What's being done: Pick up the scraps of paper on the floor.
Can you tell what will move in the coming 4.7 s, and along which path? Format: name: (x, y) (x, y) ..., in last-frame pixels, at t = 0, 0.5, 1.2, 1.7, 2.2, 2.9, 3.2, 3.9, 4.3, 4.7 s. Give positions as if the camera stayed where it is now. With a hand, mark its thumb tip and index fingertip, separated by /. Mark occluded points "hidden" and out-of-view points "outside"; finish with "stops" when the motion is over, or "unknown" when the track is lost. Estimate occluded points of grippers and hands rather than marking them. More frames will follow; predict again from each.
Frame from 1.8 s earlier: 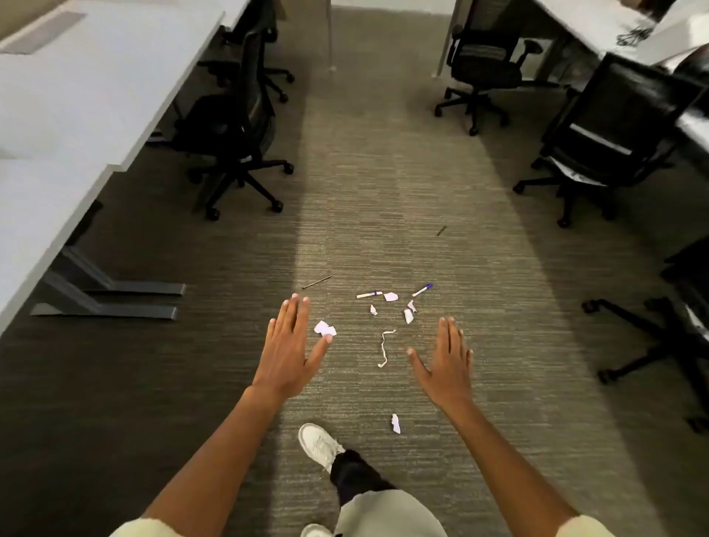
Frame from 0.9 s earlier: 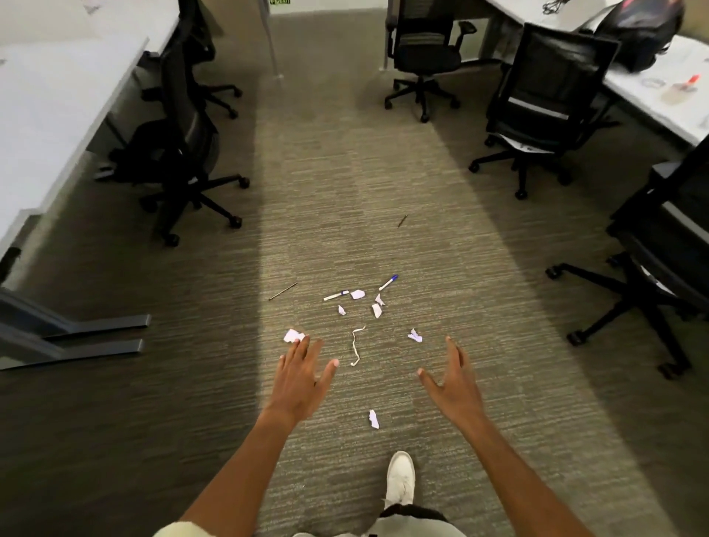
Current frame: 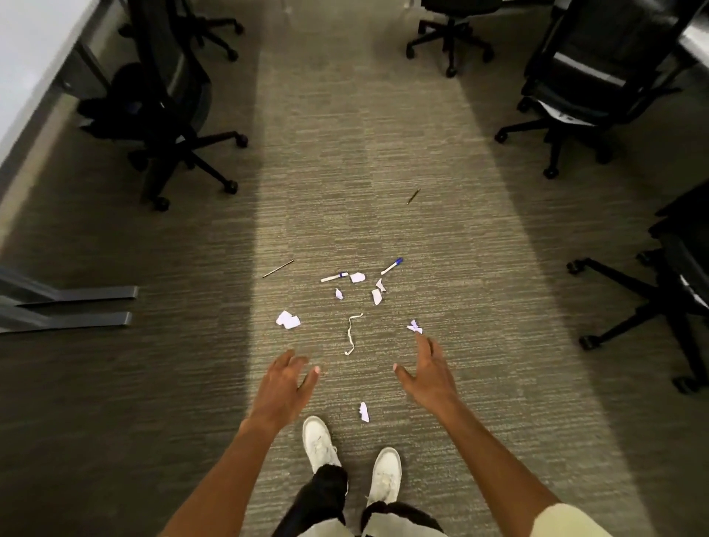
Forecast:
long thin paper strip: (350, 333) (350, 333) (350, 333) (350, 333) (350, 333) (353, 331) (336, 325) (301, 318) (311, 316) (315, 310)
narrow crumpled paper scrap: (363, 412) (363, 412) (363, 412) (363, 412) (363, 412) (382, 368) (389, 350) (404, 339) (397, 335) (377, 327)
twisted paper scrap: (414, 327) (414, 327) (414, 327) (414, 327) (414, 327) (414, 327) (414, 327) (409, 327) (403, 322) (398, 321)
left hand: (319, 369)/(307, 360) (315, 331)/(308, 330) (348, 344)/(343, 335) (351, 348)/(349, 334) (345, 349)/(354, 335) (345, 337)/(343, 343) (328, 321)/(327, 328) (297, 334)/(287, 326) (306, 333)/(301, 326) (310, 324)/(311, 320)
right hand: (394, 365)/(417, 330) (373, 345)/(397, 318) (367, 358)/(383, 335) (361, 372)/(370, 359) (364, 394)/(364, 392) (364, 384)/(364, 380) (385, 350)/(388, 347) (406, 334)/(411, 320) (396, 333)/(398, 331) (375, 325)/(378, 321)

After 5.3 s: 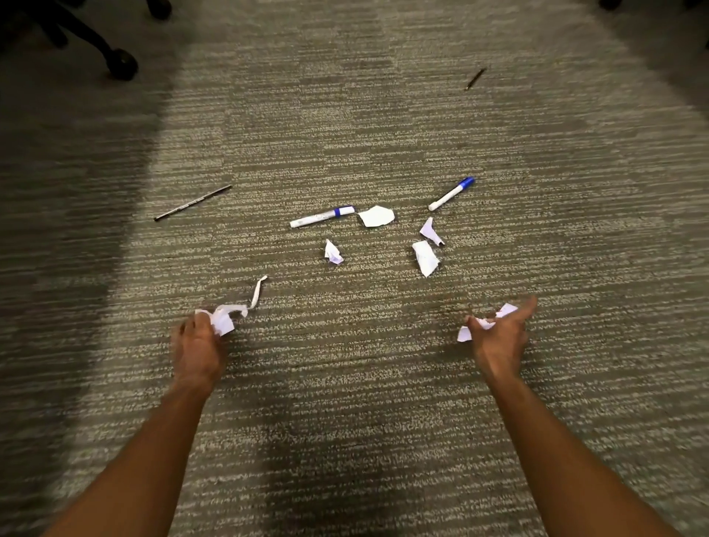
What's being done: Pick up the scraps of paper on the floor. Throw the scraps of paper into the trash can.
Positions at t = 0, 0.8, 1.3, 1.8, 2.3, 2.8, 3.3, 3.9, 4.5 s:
long thin paper strip: (244, 307) (292, 287) (317, 291) hidden hidden hidden hidden hidden hidden
narrow crumpled paper scrap: (471, 330) (474, 337) (444, 330) hidden hidden hidden hidden hidden hidden
large folded paper scrap: (219, 322) (289, 306) (325, 325) hidden hidden hidden hidden hidden hidden
twisted paper scrap: (506, 311) (490, 320) (459, 319) hidden hidden hidden hidden hidden hidden
left hand: (209, 342)/(207, 329) (292, 312)/(293, 307) (322, 325)/(316, 314) unknown
right hand: (471, 324)/(531, 297) (469, 327)/(487, 318) (445, 324)/(455, 322) unknown

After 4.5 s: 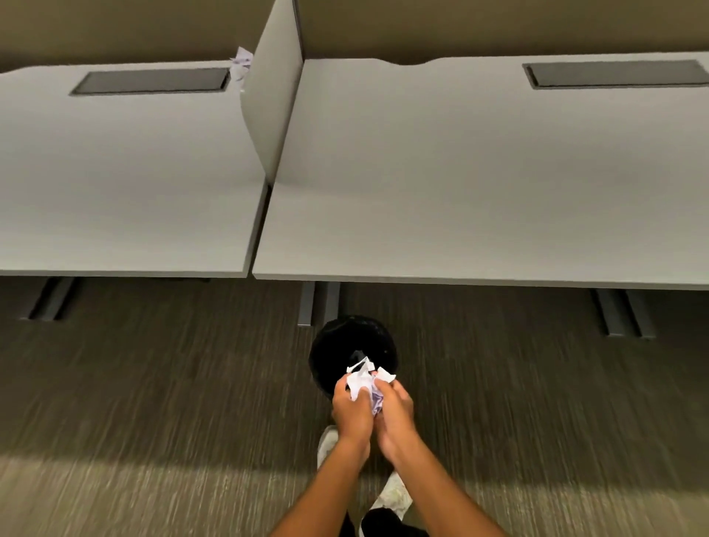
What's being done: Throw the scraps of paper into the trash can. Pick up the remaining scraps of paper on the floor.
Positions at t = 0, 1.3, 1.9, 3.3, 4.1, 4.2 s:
left hand: (362, 390)/(356, 373) (369, 343)/(370, 341) (494, 412)/(496, 409) outside outside outside
right hand: (375, 386)/(371, 377) (376, 352)/(379, 351) (522, 444)/(522, 438) outside outside outside

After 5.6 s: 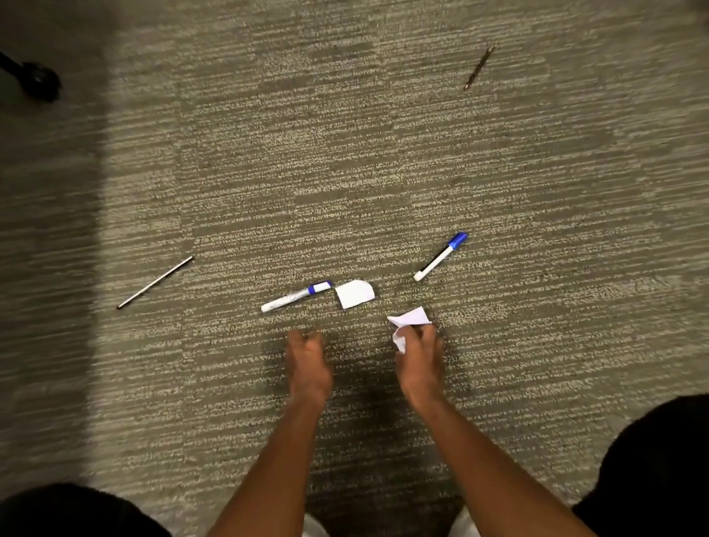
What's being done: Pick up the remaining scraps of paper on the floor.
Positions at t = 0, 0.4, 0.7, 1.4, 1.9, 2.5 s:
rectangular paper scrap: (400, 340) (409, 343) (407, 332) (406, 322) (423, 330) outside
triangular paper scrap: (411, 318) (411, 318) (409, 317) (401, 310) (414, 316) (543, 466)
wide flat paper scrap: (354, 293) (354, 293) (354, 293) (359, 291) (358, 283) (420, 532)
left hand: (317, 353)/(315, 343) (336, 349)/(341, 345) (349, 319)/(340, 288) (370, 300)/(340, 275) (361, 296)/(358, 301) outside/(485, 484)
right hand: (402, 355)/(402, 326) (408, 352)/(413, 337) (411, 337)/(409, 319) (410, 327)/(409, 308) (417, 331)/(423, 314) outside

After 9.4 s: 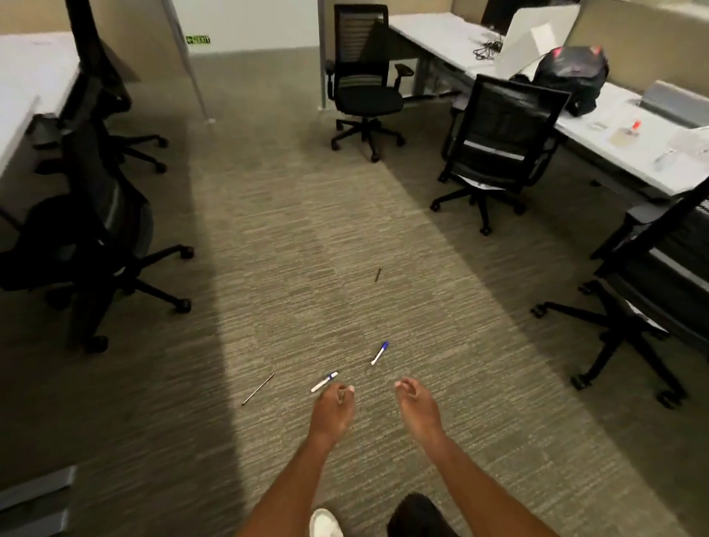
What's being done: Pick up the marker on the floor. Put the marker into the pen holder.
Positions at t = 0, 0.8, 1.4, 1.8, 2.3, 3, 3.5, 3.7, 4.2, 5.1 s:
white marker with blue band: (323, 382) (323, 382) (323, 382) (323, 382) (328, 371) (358, 305) (344, 289) (326, 301) (223, 362) outside
marker with blue cap: (379, 353) (379, 353) (379, 353) (379, 353) (373, 346) (364, 291) (347, 281) (331, 298) (225, 353) outside
left hand: (351, 391)/(354, 396) (346, 286)/(344, 289) (332, 352)/(328, 352) (329, 378)/(326, 370) (331, 364)/(329, 368) (359, 294)/(360, 298) (343, 279)/(348, 281) (325, 290)/(330, 291) (220, 349)/(226, 354) outside
right hand: (397, 386)/(397, 385) (373, 274)/(374, 277) (367, 330)/(368, 332) (371, 350)/(376, 352) (367, 354)/(370, 348) (364, 296)/(363, 295) (348, 294)/(346, 289) (327, 308)/(332, 311) (226, 370)/(231, 369) outside

